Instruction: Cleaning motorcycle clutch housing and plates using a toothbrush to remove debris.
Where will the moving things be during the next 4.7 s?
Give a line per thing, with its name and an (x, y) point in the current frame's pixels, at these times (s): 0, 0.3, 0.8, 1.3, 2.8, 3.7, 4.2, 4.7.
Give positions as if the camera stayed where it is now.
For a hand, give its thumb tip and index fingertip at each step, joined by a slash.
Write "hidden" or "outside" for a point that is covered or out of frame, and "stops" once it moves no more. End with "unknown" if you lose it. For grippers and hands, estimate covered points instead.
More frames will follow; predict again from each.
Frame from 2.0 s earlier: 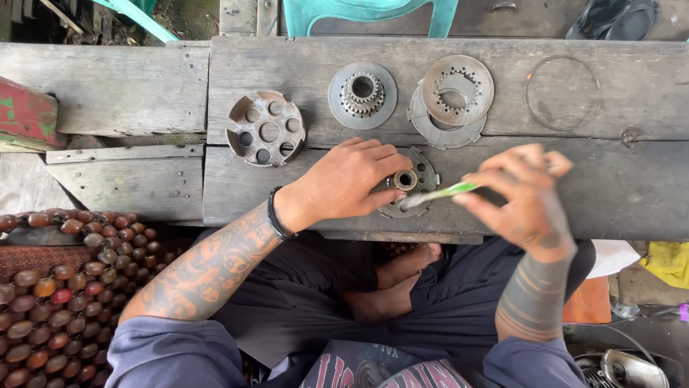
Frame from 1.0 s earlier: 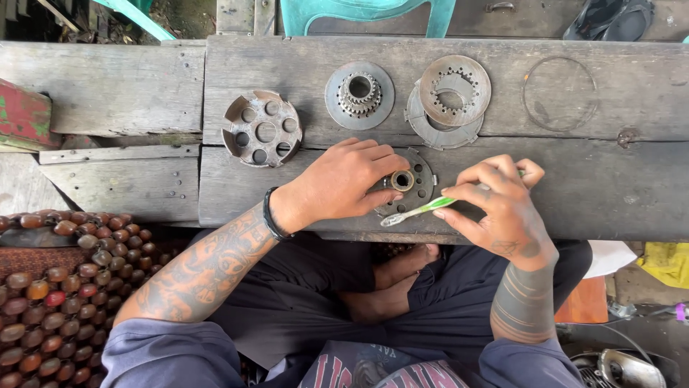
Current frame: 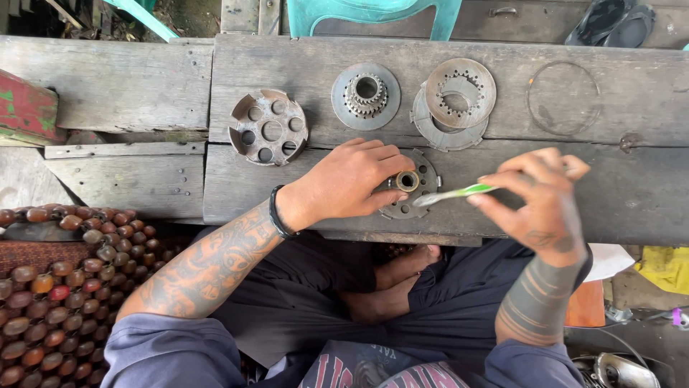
green and white toothbrush: (478, 189) (489, 179) (460, 194) (455, 194) (453, 197) (496, 174) (457, 197) (471, 185)
right hand: (470, 198)/(477, 183) (482, 190)/(488, 175) (453, 204)/(460, 190) (449, 205)/(456, 190) (448, 207)/(453, 194) (488, 183)/(500, 171) (451, 208)/(456, 193) (461, 192)/(470, 180)

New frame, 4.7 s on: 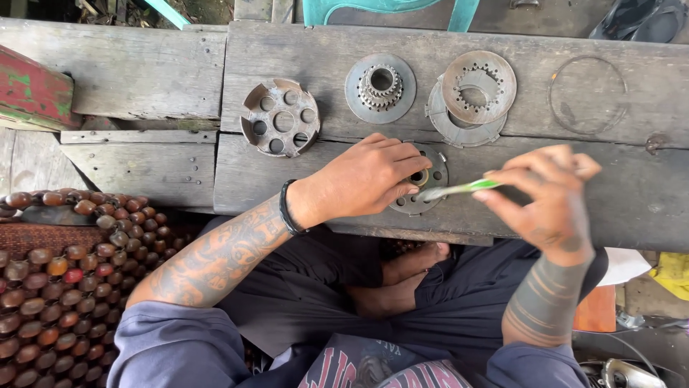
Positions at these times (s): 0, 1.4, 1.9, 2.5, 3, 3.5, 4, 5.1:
green and white toothbrush: (483, 184) (459, 192) (499, 174) (458, 198) (496, 173) (493, 184) (460, 199) (459, 198)
left hand: (408, 190)/(426, 163) (421, 187)/(417, 167) (422, 191)/(418, 167) (418, 192)/(417, 165) (410, 190)/(423, 162) (408, 186)/(427, 162) (400, 188)/(429, 163) (420, 183)/(425, 163)
right hand: (473, 192)/(483, 179) (453, 198)/(462, 186) (490, 183)/(502, 170) (453, 209)/(458, 194) (485, 184)/(497, 170) (483, 192)/(493, 178) (455, 211)/(460, 196) (454, 208)/(460, 192)

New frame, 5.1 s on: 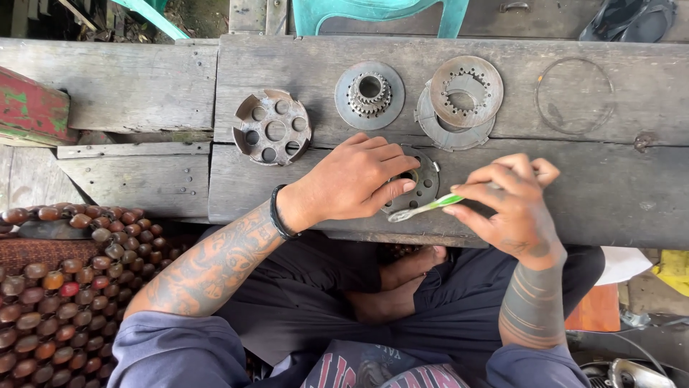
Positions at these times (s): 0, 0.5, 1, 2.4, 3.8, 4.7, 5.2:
green and white toothbrush: (450, 199) (479, 178) (477, 181) (493, 178) (484, 175) (465, 189) (462, 188)
left hand: (409, 185)/(414, 166) (412, 188)/(413, 164) (411, 194)/(411, 164) (408, 191)/(411, 165) (408, 186)/(415, 154) (395, 183)/(419, 158) (394, 184)/(423, 161)
right hand: (446, 210)/(451, 193) (469, 185)/(479, 171) (467, 187)/(477, 176) (485, 187)/(496, 174) (473, 181)/(483, 171) (459, 193)/(466, 182) (457, 195)/(464, 183)

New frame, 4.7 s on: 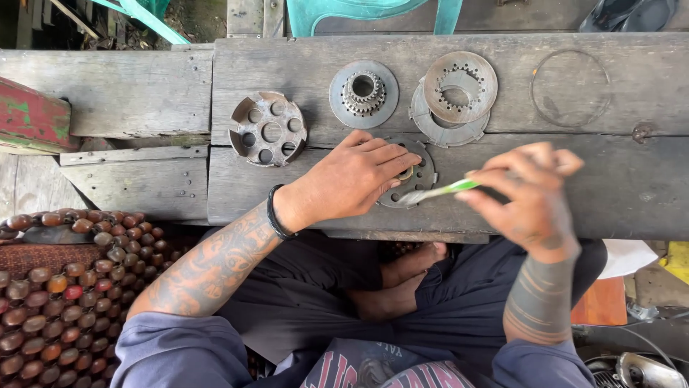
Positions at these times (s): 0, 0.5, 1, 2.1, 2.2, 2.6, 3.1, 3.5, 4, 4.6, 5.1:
green and white toothbrush: (463, 185) (460, 185) (495, 168) (487, 172) (455, 193) (452, 193) (480, 172) (487, 165) (457, 191) (499, 167) (453, 191)
left hand: (393, 182)/(416, 156) (392, 183)/(420, 158) (402, 190)/(411, 158) (395, 187)/(414, 163) (391, 187)/(416, 163) (394, 191)/(416, 166) (410, 184)/(403, 161) (403, 184)/(410, 161) (397, 187)/(414, 160) (403, 189)/(414, 156) (404, 187)/(413, 159)
right hand: (458, 190)/(464, 179) (455, 192)/(462, 180) (485, 176)/(499, 162) (479, 179)/(491, 168) (448, 200)/(457, 186) (447, 201)/(455, 189) (467, 179)/(477, 165) (478, 172)/(488, 160) (451, 202)/(459, 188) (488, 176)/(499, 161) (446, 193)/(457, 182)

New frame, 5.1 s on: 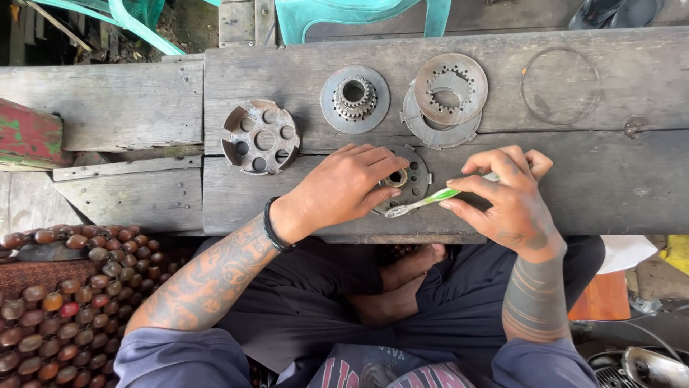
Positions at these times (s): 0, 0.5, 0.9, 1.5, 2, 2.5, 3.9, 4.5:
green and white toothbrush: (447, 193) (468, 179) (480, 169) (435, 198) (479, 168) (447, 192) (461, 183) (470, 170)
right hand: (441, 196)/(450, 184) (464, 187)/(471, 173) (470, 177)/(480, 161) (431, 205)/(436, 192) (470, 176)/(481, 161) (443, 199)/(450, 185) (454, 186)/(462, 175) (464, 175)/(472, 162)

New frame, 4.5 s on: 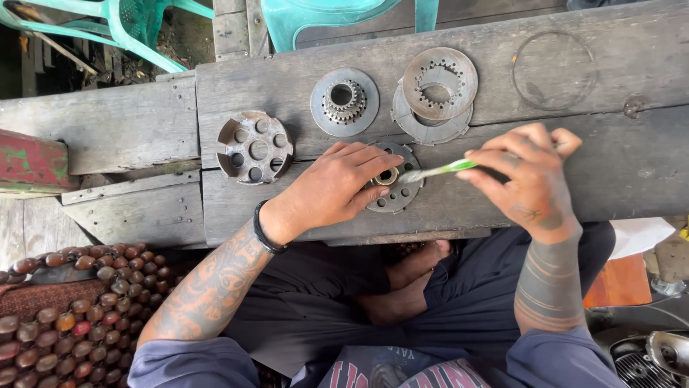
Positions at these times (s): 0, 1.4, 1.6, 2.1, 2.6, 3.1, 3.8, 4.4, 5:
green and white toothbrush: (462, 165) (453, 174) (443, 185) (443, 182) (477, 164) (436, 191) (437, 193) (480, 163) (449, 187)
right hand: (456, 169)/(463, 157) (445, 181)/(452, 167) (440, 189)/(446, 176) (443, 187)/(446, 174) (472, 171)/(478, 157) (435, 196)/(439, 184) (436, 197)/(440, 184) (477, 169)/(485, 158) (450, 191)/(454, 177)

